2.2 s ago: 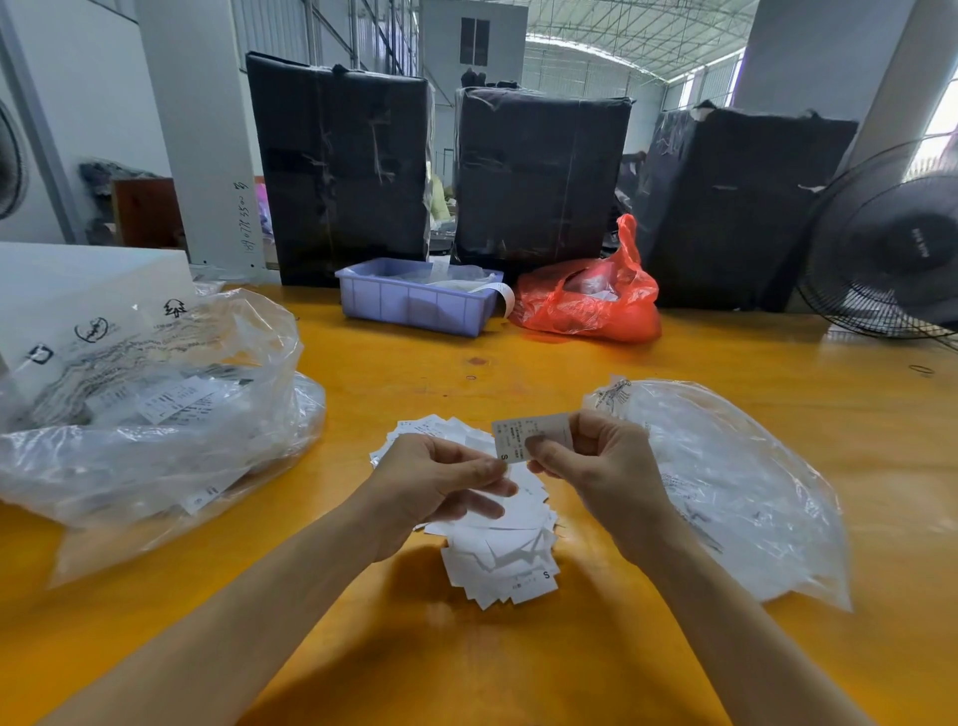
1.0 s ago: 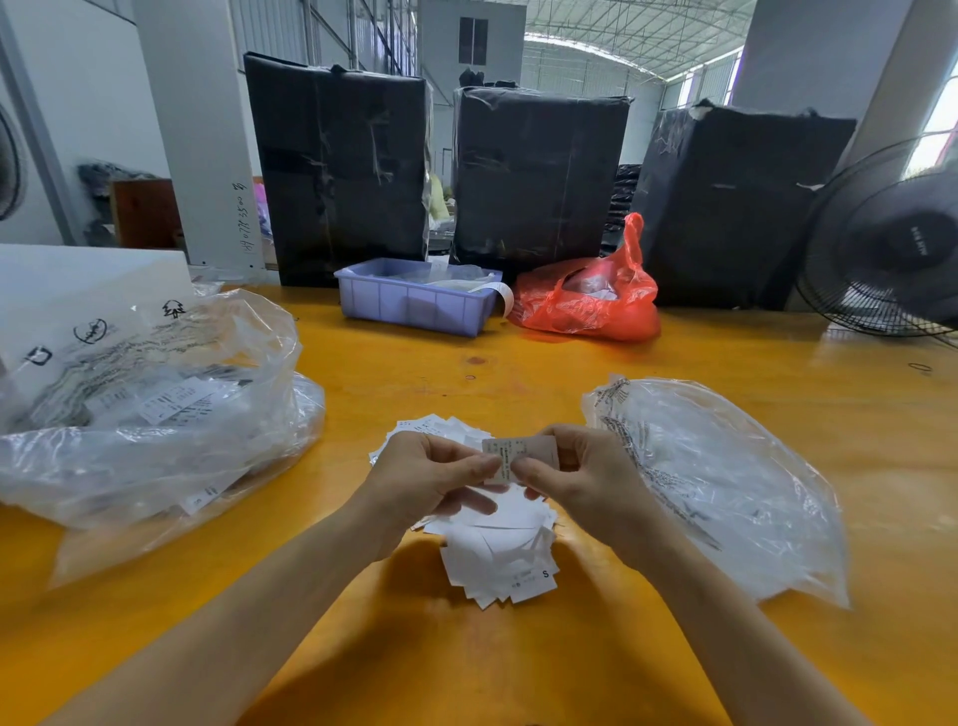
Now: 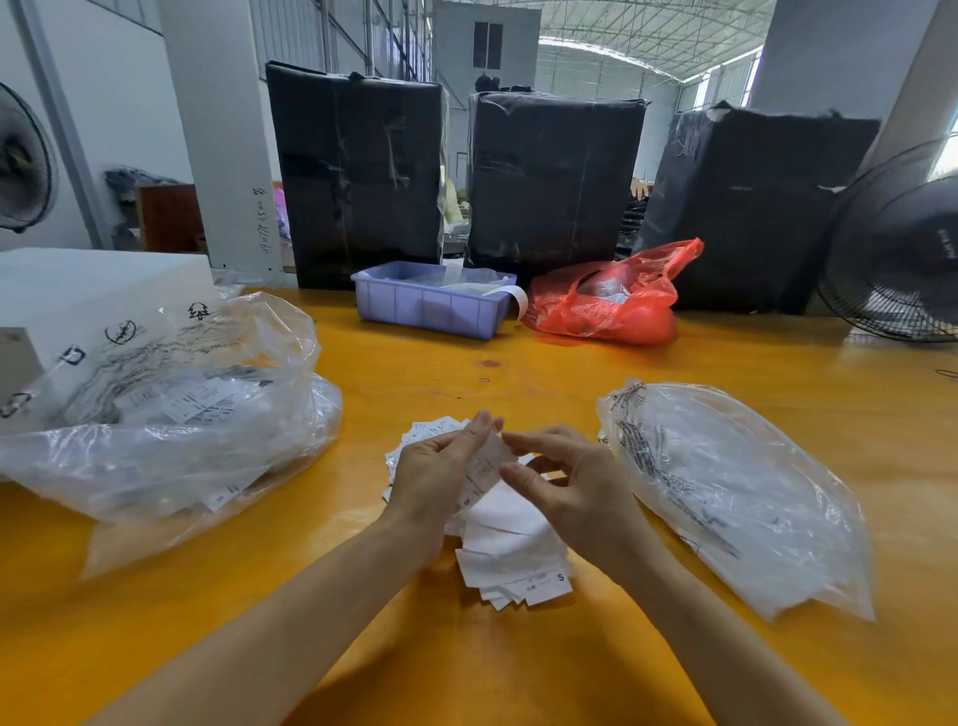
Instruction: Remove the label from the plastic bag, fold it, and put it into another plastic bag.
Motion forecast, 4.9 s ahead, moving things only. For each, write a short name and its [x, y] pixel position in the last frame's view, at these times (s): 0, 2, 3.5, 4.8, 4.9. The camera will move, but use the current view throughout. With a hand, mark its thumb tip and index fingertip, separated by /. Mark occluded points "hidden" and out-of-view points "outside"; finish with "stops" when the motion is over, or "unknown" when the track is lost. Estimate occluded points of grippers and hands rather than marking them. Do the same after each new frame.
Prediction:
left hand: [493, 410]/[511, 423] [239, 322]/[246, 301] [534, 435]/[536, 454] [453, 406]/[451, 410] [451, 411]/[444, 415]
right hand: [498, 461]/[497, 424] [668, 459]/[687, 464] [522, 422]/[521, 430] [501, 461]/[509, 447] [483, 515]/[494, 474]

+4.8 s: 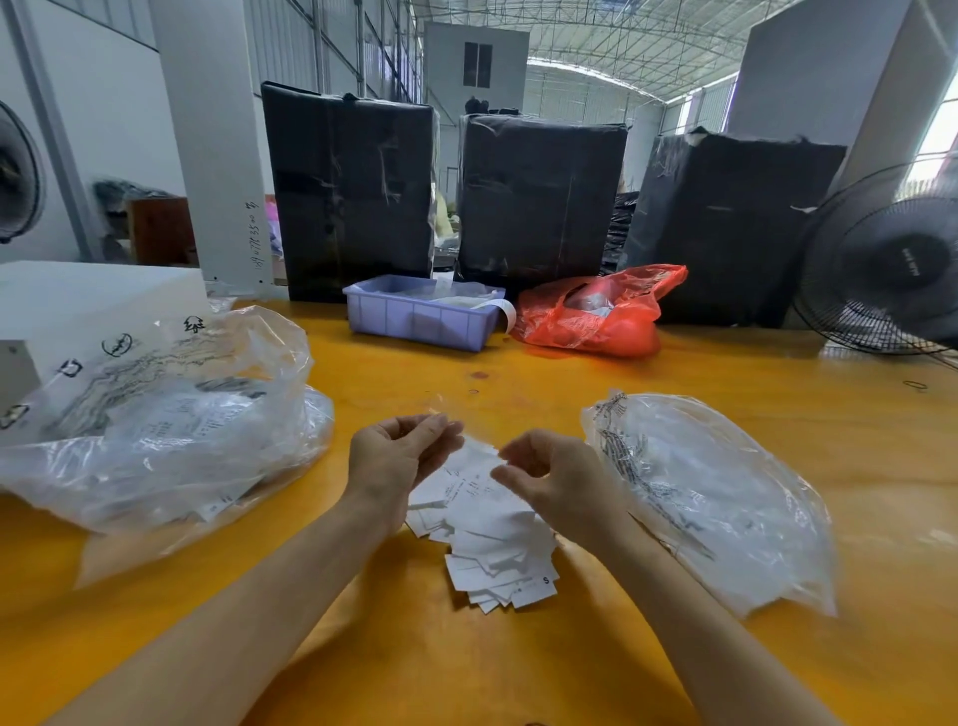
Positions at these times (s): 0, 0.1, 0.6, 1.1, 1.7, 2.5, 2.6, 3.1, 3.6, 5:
white printed paper label: hidden hidden [533, 447] [520, 450] [532, 420] [518, 441] [520, 449] [513, 473] [525, 451] [529, 454]
left hand: [443, 416]/[440, 420] [441, 421]/[434, 425] [433, 414]/[438, 423] [475, 450]/[473, 451] [503, 470]/[498, 470] [497, 464]/[494, 460] [493, 451]/[491, 457] [483, 431]/[489, 464] [484, 452]/[485, 461] [490, 451]/[496, 463]
right hand: [488, 469]/[497, 456] [472, 521]/[482, 482] [537, 429]/[535, 456] [524, 444]/[522, 434] [520, 431]/[529, 414] [505, 454]/[513, 440] [497, 463]/[506, 446] [509, 468]/[495, 459] [521, 444]/[516, 447] [524, 446]/[518, 445]

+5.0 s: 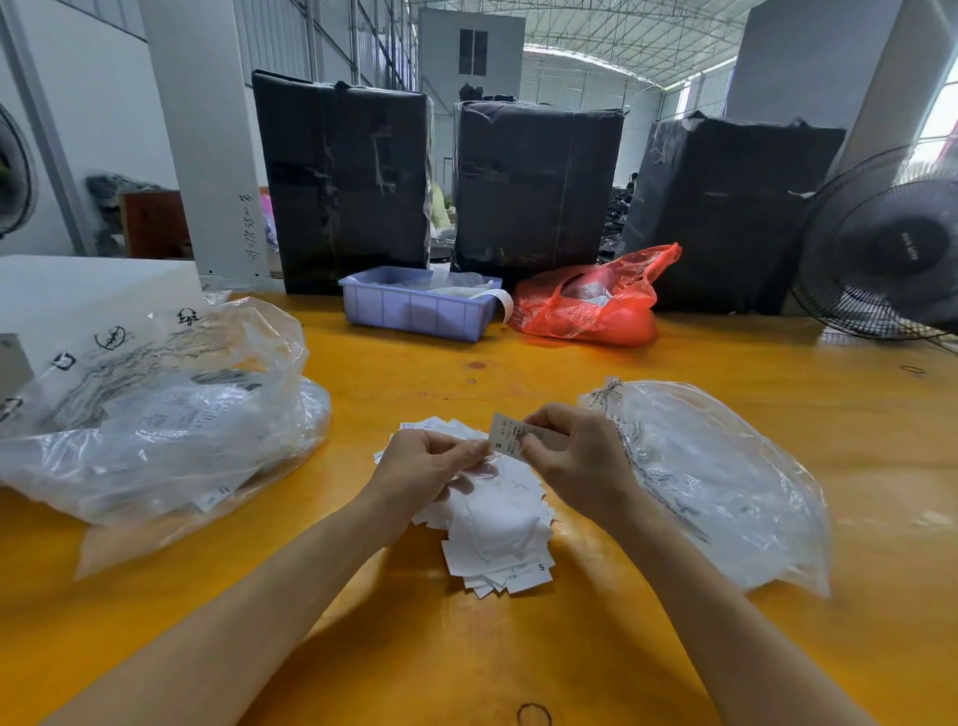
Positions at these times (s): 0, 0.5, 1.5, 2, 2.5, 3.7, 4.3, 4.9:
white printed paper label: [524, 440] [505, 472] [457, 464] [499, 456] [484, 435] [201, 406] stops
left hand: [486, 439]/[492, 450] [488, 453]/[489, 457] [468, 413]/[467, 427] [491, 448]/[489, 452] [471, 428]/[462, 440] [403, 410]/[415, 385] [436, 433]/[450, 413] [496, 445]/[495, 453]
right hand: [520, 433]/[514, 433] [506, 459]/[492, 442] [477, 443]/[474, 438] [521, 425]/[521, 423] [522, 419]/[522, 407] [698, 395]/[693, 386] [686, 390]/[671, 401] [501, 419]/[494, 429]

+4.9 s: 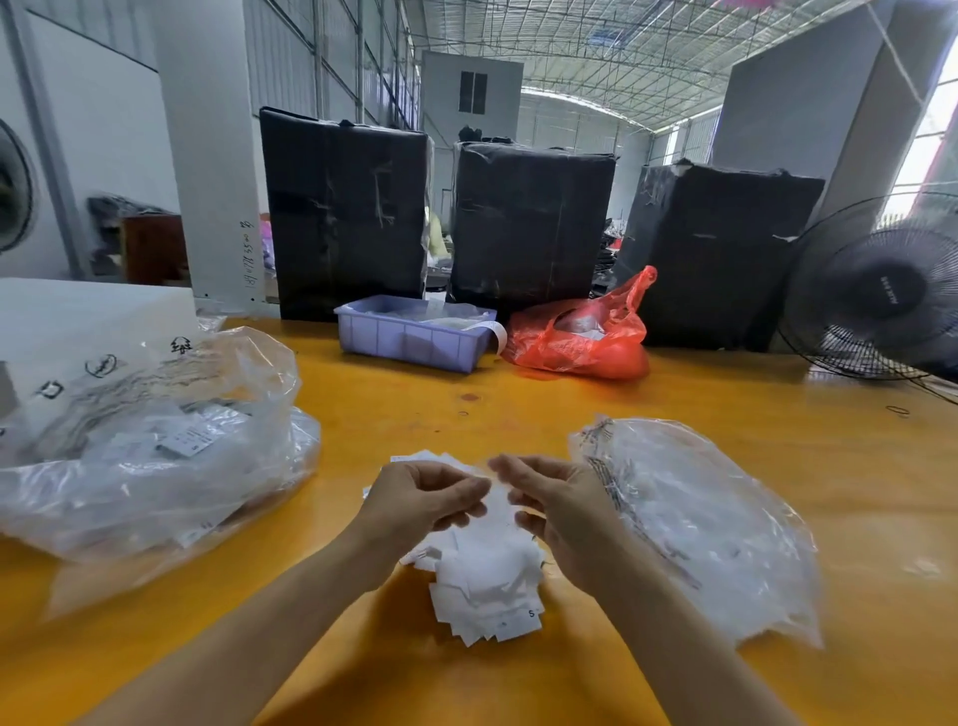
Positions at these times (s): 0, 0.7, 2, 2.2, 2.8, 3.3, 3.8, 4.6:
white printed paper label: hidden [497, 573] [522, 461] stops
left hand: [487, 484]/[486, 492] [449, 477]/[430, 467] [484, 500]/[484, 497] [483, 498]/[485, 494] [485, 475]/[498, 486] [474, 488]/[476, 484] [484, 485]/[491, 485] [487, 485]/[500, 498]
right hand: [492, 458]/[485, 467] [478, 549]/[479, 547] [505, 466]/[515, 461] [505, 471]/[515, 467] [503, 472]/[512, 467] [503, 476]/[513, 474] [505, 469]/[515, 468] [505, 464]/[514, 464]

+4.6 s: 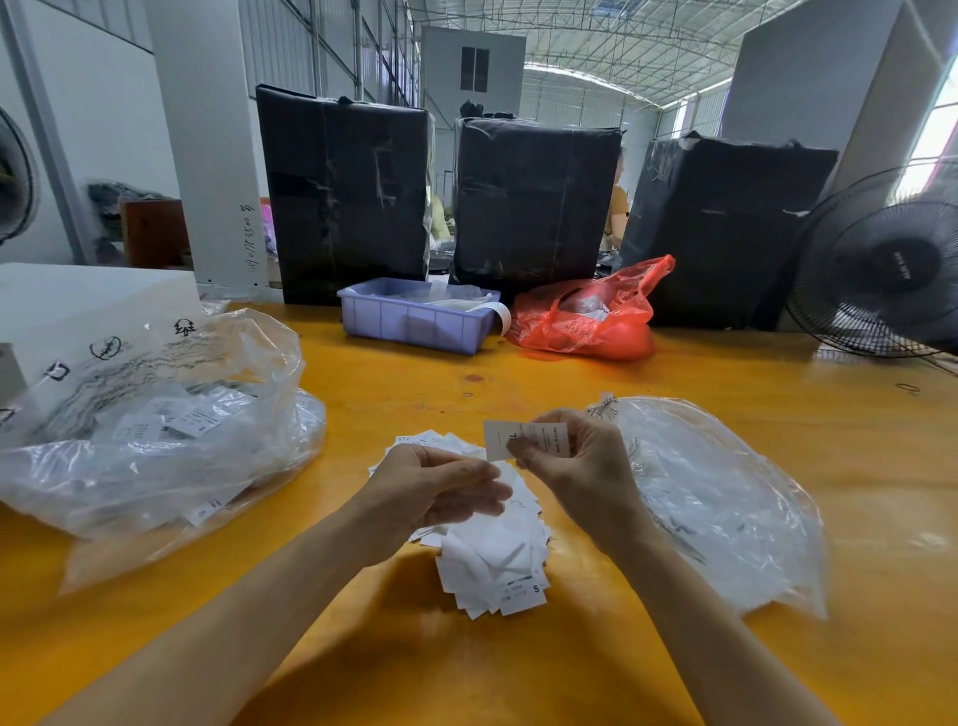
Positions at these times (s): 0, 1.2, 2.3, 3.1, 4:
white printed paper label: [527, 440] [537, 448] [518, 474] [486, 467] [477, 474]
left hand: [492, 462]/[505, 475] [485, 466]/[485, 470] [490, 474]/[488, 478] [488, 458]/[494, 478] [477, 424]/[489, 464]
right hand: [510, 442]/[519, 441] [514, 448]/[521, 453] [488, 493]/[502, 484] [512, 454]/[503, 444] [497, 459]/[504, 443]

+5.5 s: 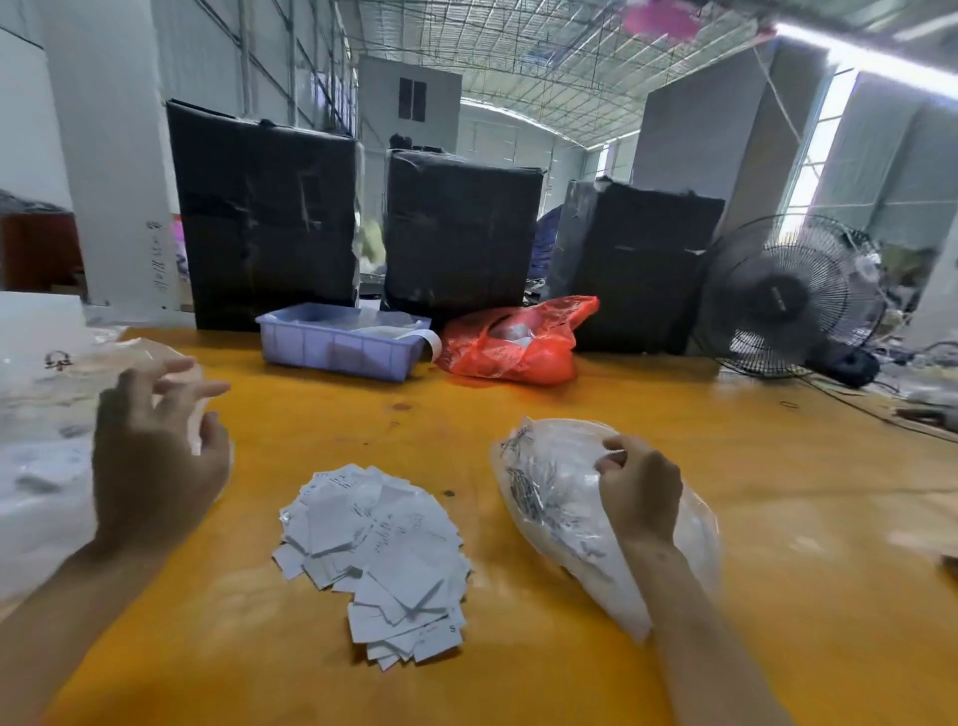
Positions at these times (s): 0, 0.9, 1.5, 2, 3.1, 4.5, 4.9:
white printed paper label: hidden hidden hidden hidden [412, 579] [443, 487] [418, 487]
left hand: [188, 410]/[200, 376] [327, 508]/[351, 478] [337, 517]/[356, 494] [379, 461]/[414, 468] [357, 495]/[367, 491] [388, 493]/[397, 507] [399, 498]/[403, 516]
right hand: [615, 463]/[607, 444] [623, 469]/[606, 452] [596, 444]/[581, 438] [409, 483]/[409, 491] [417, 542]/[404, 545] [443, 485]/[445, 444] [394, 494]/[393, 517]

